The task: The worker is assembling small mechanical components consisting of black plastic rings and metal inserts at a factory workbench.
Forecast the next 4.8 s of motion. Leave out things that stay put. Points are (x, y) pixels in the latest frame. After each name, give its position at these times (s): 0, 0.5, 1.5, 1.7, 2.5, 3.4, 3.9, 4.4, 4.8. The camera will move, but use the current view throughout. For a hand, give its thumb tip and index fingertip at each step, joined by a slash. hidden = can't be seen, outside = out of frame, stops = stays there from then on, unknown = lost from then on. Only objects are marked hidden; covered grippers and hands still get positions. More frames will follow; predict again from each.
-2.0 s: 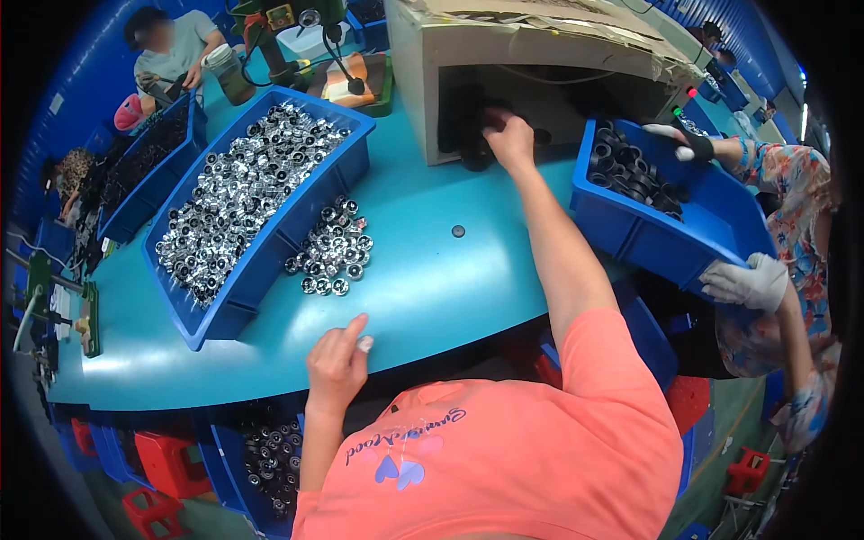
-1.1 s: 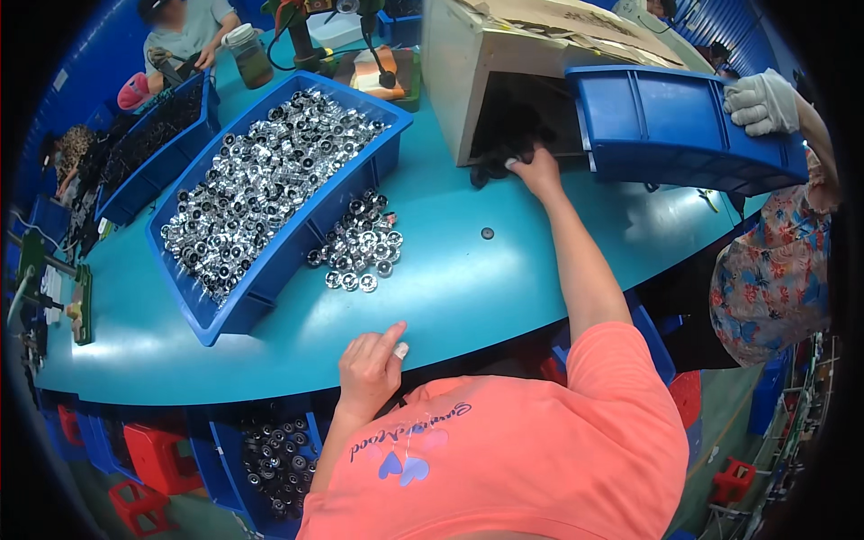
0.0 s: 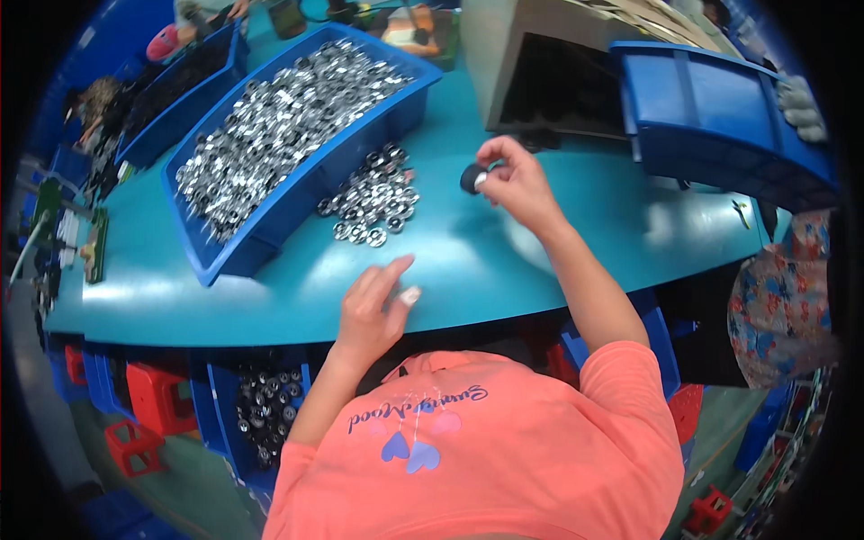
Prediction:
black plastic ring: (474, 178) (390, 248) (371, 249) (369, 249) (366, 254) (367, 259) (360, 254) (366, 250) (376, 252)
shiny metal insert: hidden hidden (420, 199) (397, 224) (396, 235) (394, 243) (394, 241) (388, 242) (384, 249)
left hand: (410, 292)/(406, 258) (410, 268)/(389, 229) (393, 265)/(370, 230) (390, 263)/(371, 228) (387, 265)/(365, 233) (379, 268)/(364, 245) (377, 266)/(358, 236) (370, 270)/(367, 227) (383, 270)/(376, 227)
right hand: (476, 181)/(480, 164) (428, 228)/(417, 209) (422, 214)/(415, 191) (403, 240)/(390, 218) (399, 256)/(386, 230) (399, 260)/(385, 238) (399, 261)/(381, 237) (394, 258)/(383, 230) (391, 261)/(379, 238)

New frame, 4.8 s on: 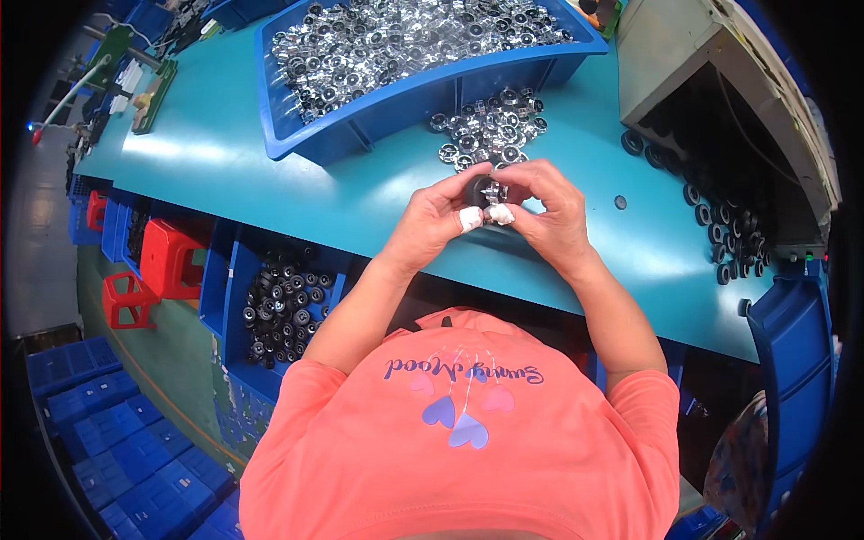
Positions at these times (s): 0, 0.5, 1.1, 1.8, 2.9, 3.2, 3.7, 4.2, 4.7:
shiny metal insert: (494, 193) (486, 200) (477, 207) (474, 197) (477, 194) (487, 197) (482, 184) (480, 184) (476, 189)
left hand: (485, 214)/(489, 167) (484, 203)/(489, 174) (484, 211)/(488, 185) (482, 201)/(489, 177) (497, 217)/(493, 171) (498, 219)/(494, 176) (490, 201)/(488, 164) (491, 202)/(485, 167) (484, 201)/(475, 169)
right hand: (496, 208)/(495, 180) (487, 218)/(480, 188) (492, 210)/(485, 190) (491, 198)/(483, 184) (491, 197)/(485, 185) (492, 202)/(493, 186) (503, 187)/(490, 170) stops

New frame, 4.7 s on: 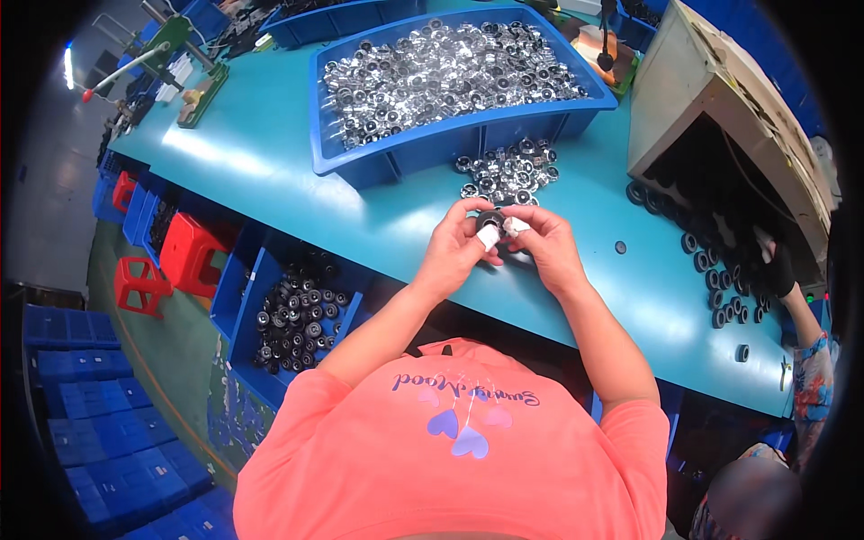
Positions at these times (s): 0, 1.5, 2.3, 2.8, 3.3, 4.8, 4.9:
black plastic ring: (490, 225) (501, 229) (503, 235) (494, 227) (493, 224) (362, 252) (346, 254)
shiny metal insert: (490, 225) (501, 229) (497, 228) (494, 227) (493, 224) (361, 253) (346, 256)
left hand: (496, 237)/(491, 208) (510, 250)/(511, 207) (505, 246)/(511, 217) (512, 245)/(509, 210) (512, 245)/(505, 205) (375, 264)/(377, 233) (358, 266)/(359, 235)
right hand: (510, 229)/(501, 214) (508, 236)/(504, 222) (507, 232)/(499, 223) (515, 229)/(500, 211) (515, 225)/(500, 208) (550, 254)/(546, 233) (566, 255)/(563, 233)

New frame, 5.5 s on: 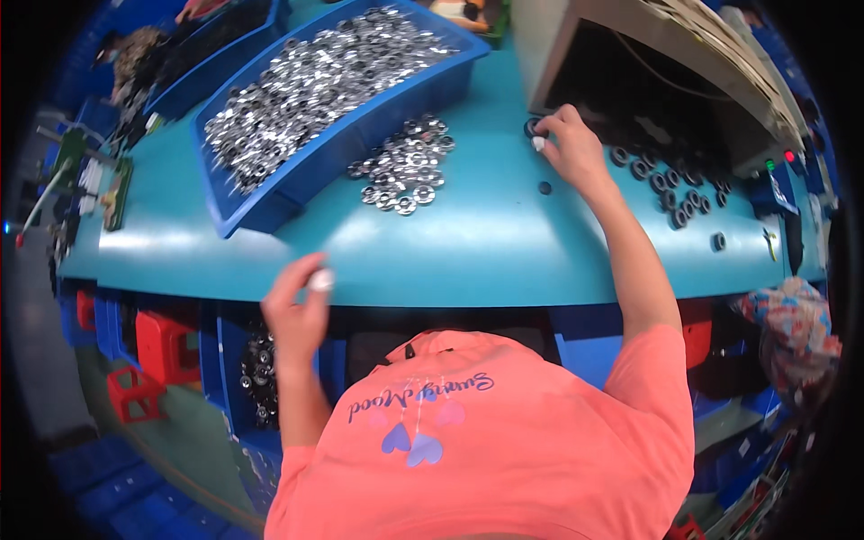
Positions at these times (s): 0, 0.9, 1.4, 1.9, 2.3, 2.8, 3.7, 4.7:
black plastic ring: (536, 128) (404, 220) (397, 224) (388, 223) (396, 220) stops
shiny metal insert: hidden (450, 152) (434, 168) (416, 203) (411, 222) (408, 223) (389, 223) (395, 222)
left hand: (314, 278)/(304, 250) (379, 215)/(412, 191) (362, 218)/(388, 209) (356, 217)/(378, 217) (375, 223)/(389, 200) (392, 231)/(393, 204) (391, 221)/(392, 201) (398, 222)/(397, 203)
right hand: (540, 145)/(540, 130) (454, 162)/(446, 142) (432, 186)/(424, 161) (426, 223)/(407, 197) (415, 233)/(411, 211) (413, 235)/(407, 212) (414, 229)/(403, 198) (412, 232)/(400, 207)

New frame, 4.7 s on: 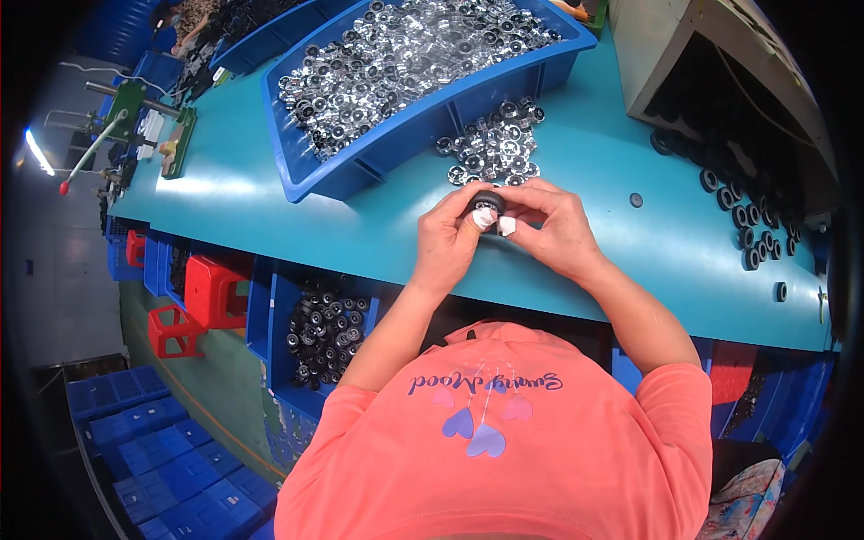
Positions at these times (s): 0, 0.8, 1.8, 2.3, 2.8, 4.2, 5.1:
black plastic ring: (661, 140) (661, 140) (661, 140) (661, 140) hidden (489, 208) (478, 201)
shiny metal insert: hidden hidden hidden hidden hidden (549, 132) (513, 190)
left hand: (489, 210)/(489, 188) (488, 206)/(492, 180) (512, 227)/(503, 184) (514, 234)/(495, 190) (308, 328)/(300, 302) (452, 205)/(477, 195) (448, 200)/(473, 177)
right hand: (501, 223)/(493, 194) (505, 218)/(495, 188) (511, 201)/(496, 187) (508, 205)/(491, 193) (649, 157)/(653, 135) (544, 150)/(539, 121) (522, 212)/(500, 180)

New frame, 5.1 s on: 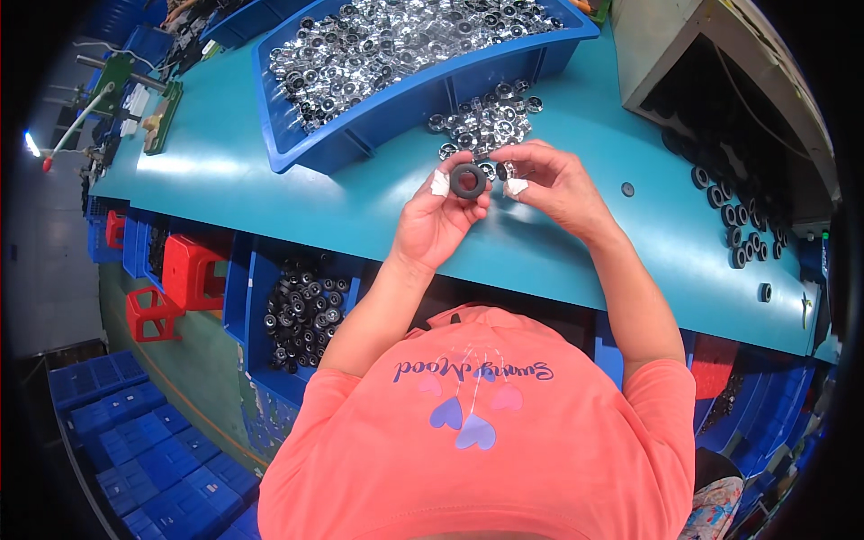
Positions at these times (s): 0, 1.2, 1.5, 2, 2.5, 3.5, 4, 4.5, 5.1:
black plastic ring: (467, 181) (472, 182) (472, 183) (465, 176) (463, 178) (469, 181) (473, 183) (479, 173) (481, 164)
shiny metal insert: (506, 170) (500, 182) (499, 181) (500, 179) (497, 178) (470, 184) (472, 186) (479, 176) (482, 167)
left hand: (439, 176)/(466, 155) (447, 183)/(465, 158) (447, 181)/(467, 159) (432, 169)/(467, 172) (432, 172)/(464, 155) (473, 181)/(479, 164) (478, 183)/(483, 165) (486, 170)/(491, 156) (484, 168)/(493, 145)
right hand: (514, 192)/(493, 159) (502, 200)/(486, 171) (505, 200)/(487, 169) (502, 198)/(496, 167) (502, 203)/(493, 169) (502, 194)/(494, 156) (497, 201)/(490, 177) (492, 193)/(490, 163) (502, 177)/(494, 157)

